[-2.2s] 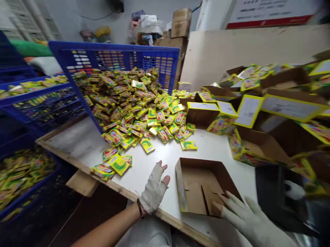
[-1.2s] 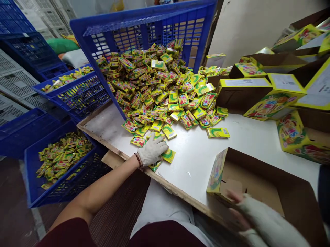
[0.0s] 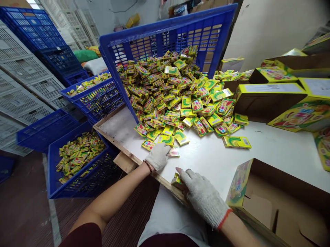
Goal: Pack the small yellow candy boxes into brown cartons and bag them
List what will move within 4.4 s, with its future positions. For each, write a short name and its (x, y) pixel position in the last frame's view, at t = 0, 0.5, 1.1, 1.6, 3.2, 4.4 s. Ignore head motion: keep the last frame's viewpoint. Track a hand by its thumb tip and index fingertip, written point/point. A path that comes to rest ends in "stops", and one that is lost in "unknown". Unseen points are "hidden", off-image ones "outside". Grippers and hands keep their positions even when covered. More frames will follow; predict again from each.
stack of yellow candy boxes: (179, 181) (195, 173) (188, 184) (198, 168) (189, 174) (250, 212)
left hand: (171, 156)/(172, 155) (184, 168)/(185, 168) (166, 143)/(170, 144) (182, 158)/(186, 157) (184, 153)/(189, 153) (239, 181)/(238, 172)

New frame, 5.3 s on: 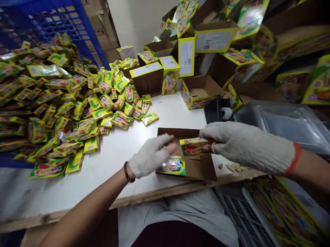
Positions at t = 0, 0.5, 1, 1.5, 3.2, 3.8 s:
stack of yellow candy boxes: (173, 165) (178, 167) (179, 173) (168, 165) stops
left hand: (179, 146)/(178, 140) (184, 165)/(176, 165) (186, 170)/(177, 167) (136, 124)/(137, 118) (129, 118)/(126, 115) (139, 122)/(139, 119)
right hand: (201, 146)/(201, 148) (182, 159)/(184, 157) unknown

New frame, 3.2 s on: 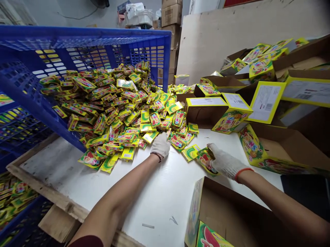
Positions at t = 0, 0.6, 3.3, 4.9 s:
stack of yellow candy boxes: (207, 161) (213, 159) (212, 226) (223, 237)
left hand: (169, 141)/(168, 137) (178, 150)/(179, 147) (187, 146)/(184, 138) (231, 235)/(225, 224)
right hand: (209, 157)/(207, 150) (214, 162)/(207, 150) (203, 205)/(212, 222) unknown

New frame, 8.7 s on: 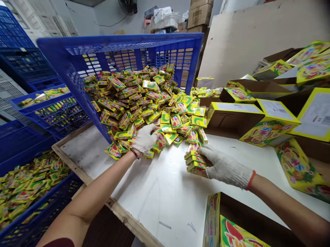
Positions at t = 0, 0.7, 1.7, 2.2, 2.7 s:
stack of yellow candy boxes: (197, 163) (202, 173) (213, 171) (301, 222) (268, 243)
left hand: (160, 135)/(160, 130) (195, 153)/(197, 157) (209, 150)/(205, 149) outside outside
right hand: (203, 168)/(196, 162) (212, 181)/(201, 171) (211, 180)/(204, 156) outside/(259, 193) outside/(235, 204)

